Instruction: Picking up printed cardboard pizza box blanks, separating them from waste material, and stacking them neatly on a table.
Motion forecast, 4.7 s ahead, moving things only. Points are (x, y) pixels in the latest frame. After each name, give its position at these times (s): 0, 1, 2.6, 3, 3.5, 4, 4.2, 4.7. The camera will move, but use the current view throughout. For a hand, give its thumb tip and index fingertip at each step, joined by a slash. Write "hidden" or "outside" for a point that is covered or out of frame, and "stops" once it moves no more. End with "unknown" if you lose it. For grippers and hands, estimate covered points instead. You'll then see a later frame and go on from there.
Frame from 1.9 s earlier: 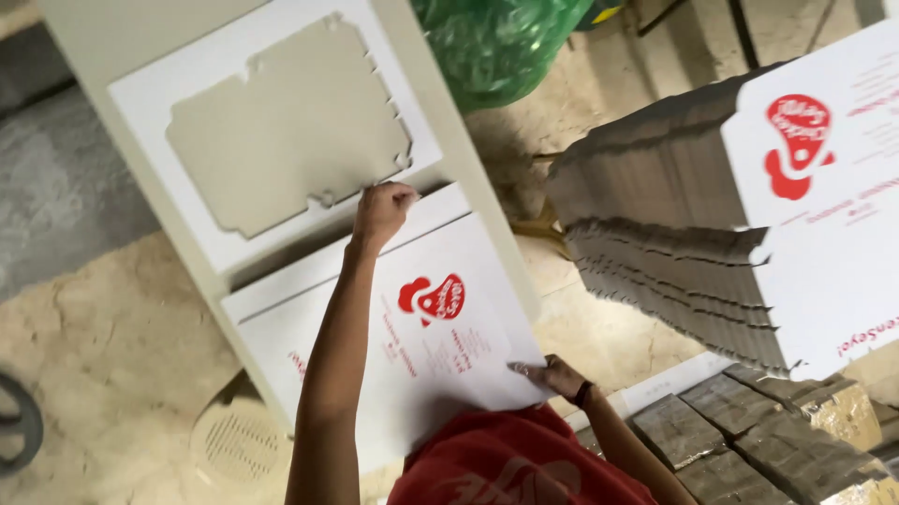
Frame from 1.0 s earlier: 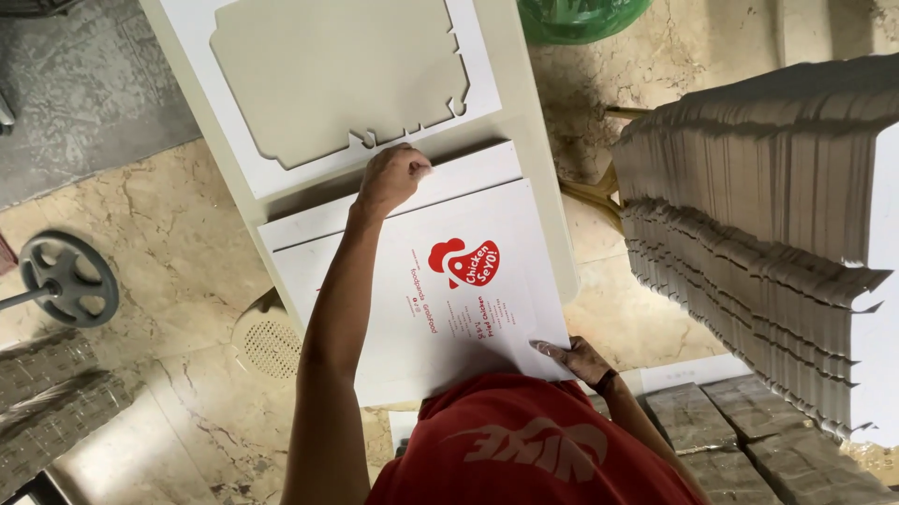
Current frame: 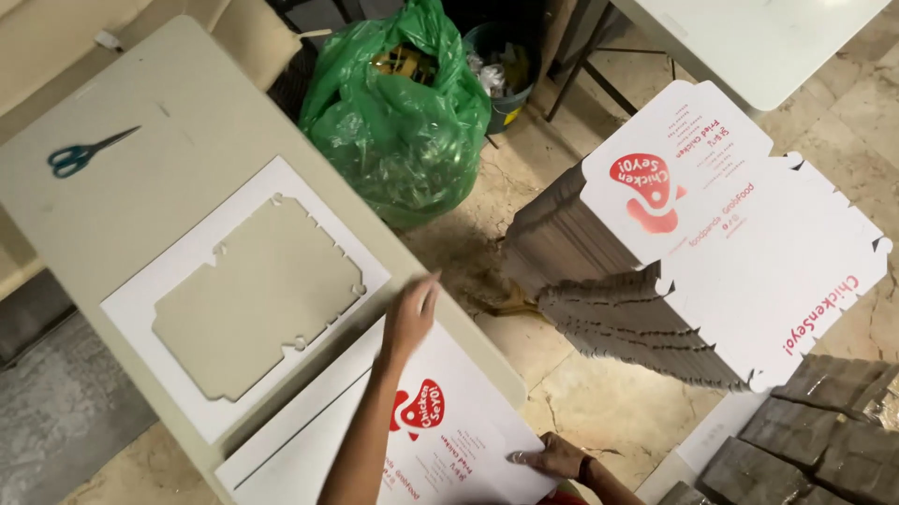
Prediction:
printed die-cut box blank: (396, 456) (361, 472) (369, 487) (370, 470) (367, 475) (371, 468) (379, 465) (384, 464)
white cardboard waste frame: (396, 456) (368, 469) (369, 480) (388, 445) (352, 499) (369, 488) (399, 467) (404, 462)
left hand: (436, 286)/(440, 271) (451, 442)/(441, 409) (413, 473)/(400, 411) outside/(421, 465) outside/(432, 452) outside/(431, 456) (409, 504)/(428, 459) outside/(431, 463)
right hand: (509, 455)/(527, 464) (485, 484)/(498, 476) (414, 371)/(426, 342) (516, 479)/(508, 486) outside outside (495, 495)/(497, 480) outside

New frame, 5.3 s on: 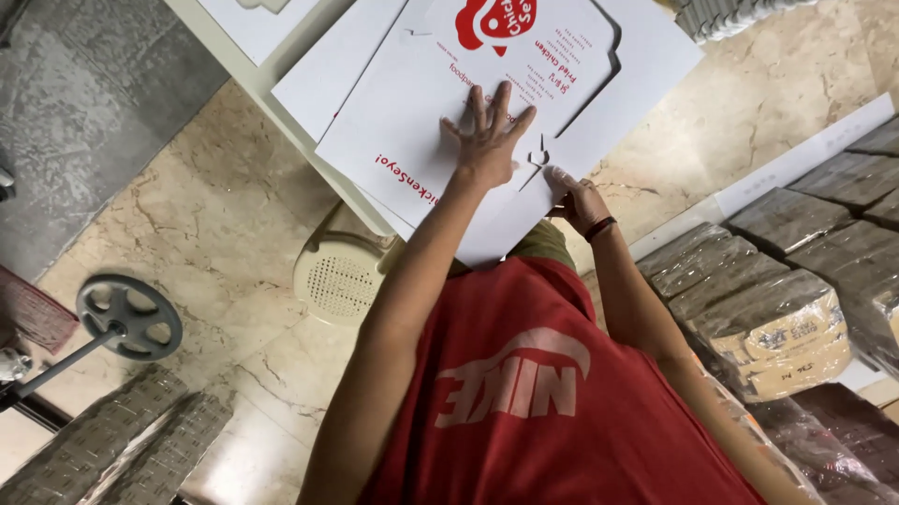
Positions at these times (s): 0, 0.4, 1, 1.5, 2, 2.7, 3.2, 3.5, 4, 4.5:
printed die-cut box blank: (485, 105) (483, 112) (484, 111) (487, 120) (495, 108) (441, 120) (464, 142) (472, 135) (461, 97) (456, 119)
white cardboard waste frame: (503, 105) (501, 112) (497, 115) (500, 127) (510, 107) (443, 110) (464, 126) (472, 123) (456, 84) (454, 113)
left hand: (515, 170)/(531, 112) (496, 190)/(513, 134) (474, 215)/(488, 160) (465, 218)/(486, 163) (426, 112)/(399, 68) (398, 216)/(400, 218) (509, 232)/(495, 222) (492, 236)/(491, 235) (532, 217)/(531, 216) (565, 62)/(545, 9)
right hand: (552, 171)/(542, 182) (538, 192)/(537, 190) (526, 201)/(517, 207) (492, 249)/(499, 244) (499, 236)/(494, 231) (589, 166)/(586, 162) (621, 94)/(630, 97) (590, 78)/(598, 80) outside (555, 14)/outside

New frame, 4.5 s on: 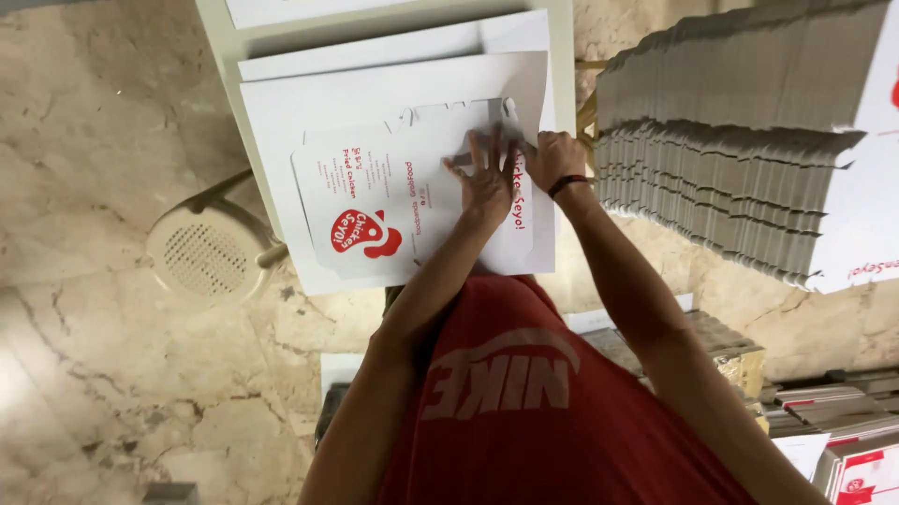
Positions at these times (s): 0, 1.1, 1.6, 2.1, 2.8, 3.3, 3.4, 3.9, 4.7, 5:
printed die-cut box blank: (407, 182) (407, 187) (410, 186) (418, 177) (424, 177) (424, 180) (426, 174) (433, 182) stops
white cardboard waste frame: (407, 174) (409, 175) (416, 178) (417, 166) (433, 173) (437, 177) (437, 173) (446, 181) (432, 185) (429, 190)
left hand: (511, 191)/(514, 146) (514, 216)/(525, 171) (512, 225)/(522, 175) (527, 247)/(532, 185) (517, 246)/(533, 189) (506, 232)/(533, 184) (506, 231)/(533, 185) (496, 249)/(514, 194) (462, 239)/(509, 198) (465, 245)/(490, 202)
right hand: (519, 149)/(542, 151) (520, 196)/(543, 199) (538, 237)/(553, 230) (547, 238)/(543, 249) (537, 247)/(524, 264) (535, 249)/(526, 274) (535, 252)/(528, 275) (535, 249)/(517, 267) (508, 258)/(515, 279) (509, 255)/(497, 273)

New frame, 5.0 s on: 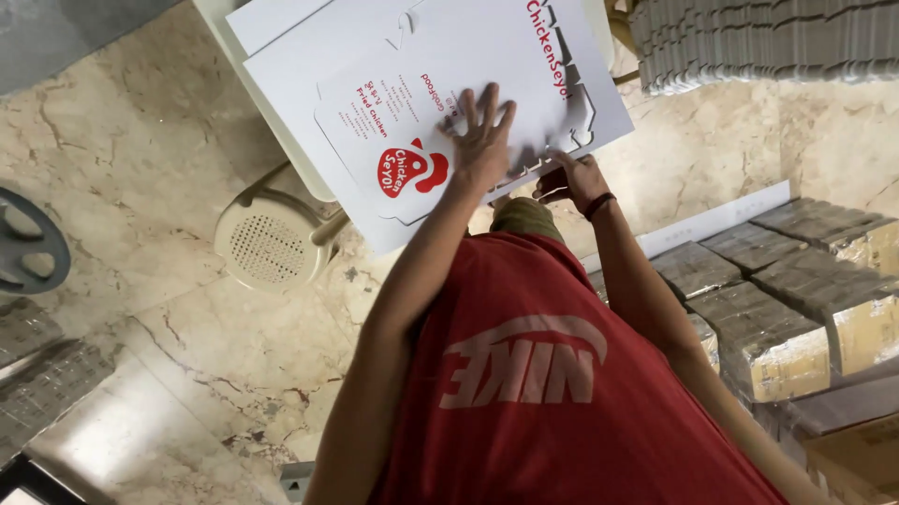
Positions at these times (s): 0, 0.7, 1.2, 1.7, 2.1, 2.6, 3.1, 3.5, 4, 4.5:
white cardboard waste frame: (442, 95) (443, 78) (437, 75) (440, 77) (445, 97) (401, 30) outside outside outside outside
left hand: (497, 151)/(513, 94) (376, 220)/(342, 220) (380, 197)/(342, 200) (364, 204)/(324, 191) (376, 217)/(331, 204) (311, 159)/(258, 150) outside outside outside outside
right hand: (546, 144)/(537, 170) (608, 70)/(639, 52) (555, 45)/(593, 38) (564, 40)/(581, 16) (566, 57)/(584, 19) outside outside outside outside outside

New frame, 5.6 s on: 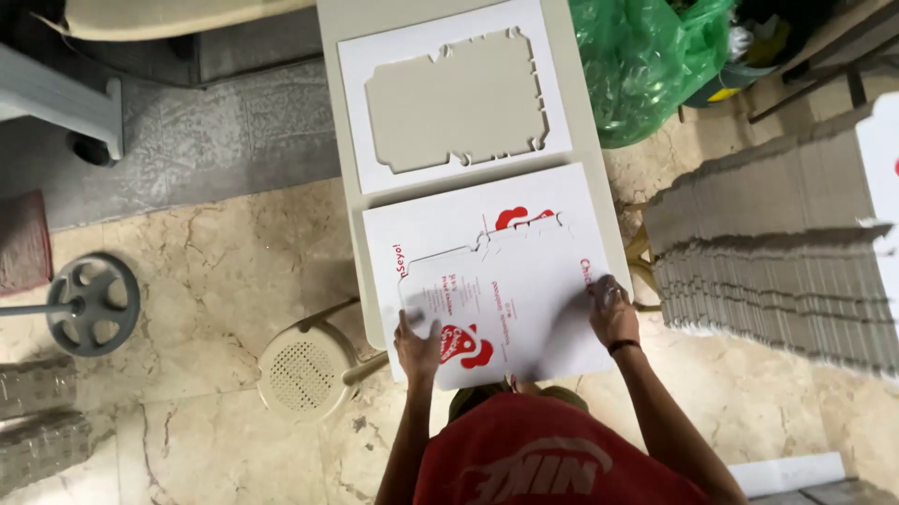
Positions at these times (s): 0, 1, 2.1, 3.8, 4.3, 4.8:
printed die-cut box blank: (499, 306) (523, 318) outside hidden hidden hidden
left hand: (441, 321)/(400, 308) (433, 327)/(426, 304) outside (474, 320)/(458, 292) (410, 329)/(388, 303) (394, 334)/(375, 316)
right hand: (589, 294)/(603, 291) (616, 353)/(619, 360) outside unknown

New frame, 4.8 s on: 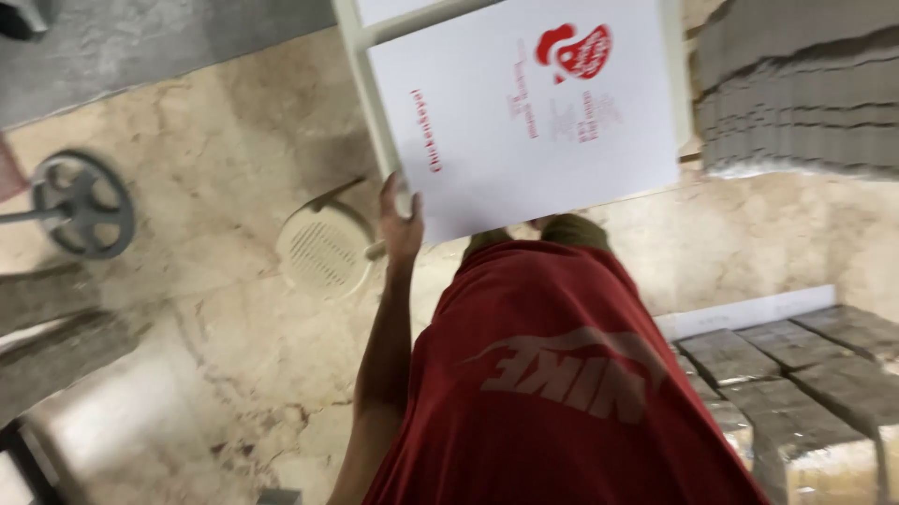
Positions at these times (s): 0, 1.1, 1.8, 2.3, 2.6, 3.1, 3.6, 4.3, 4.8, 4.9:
printed rectangular cardboard sheet: (527, 115) (505, 112) (505, 103) (508, 102) (511, 102) (514, 107) (510, 134) (499, 131) (513, 129) (511, 124)
left hand: (417, 190)/(393, 171) (418, 230)/(407, 223) (415, 232)/(403, 221) (413, 231)/(403, 219) (411, 231)/(404, 218) (408, 228)/(411, 224) (399, 234)/(392, 223) (630, 138)/(592, 75) (605, 145)/(601, 74) (606, 145)/(608, 66)
right hand: (898, 157)/outside (645, 158)/(654, 167) (651, 157)/(661, 162) (646, 161)/(661, 157) (647, 147)/(662, 146) (642, 166)/(646, 150) (628, 185)/(630, 190) (630, 180)/(639, 190) (647, 112)/(644, 120) (649, 60)/(642, 73)

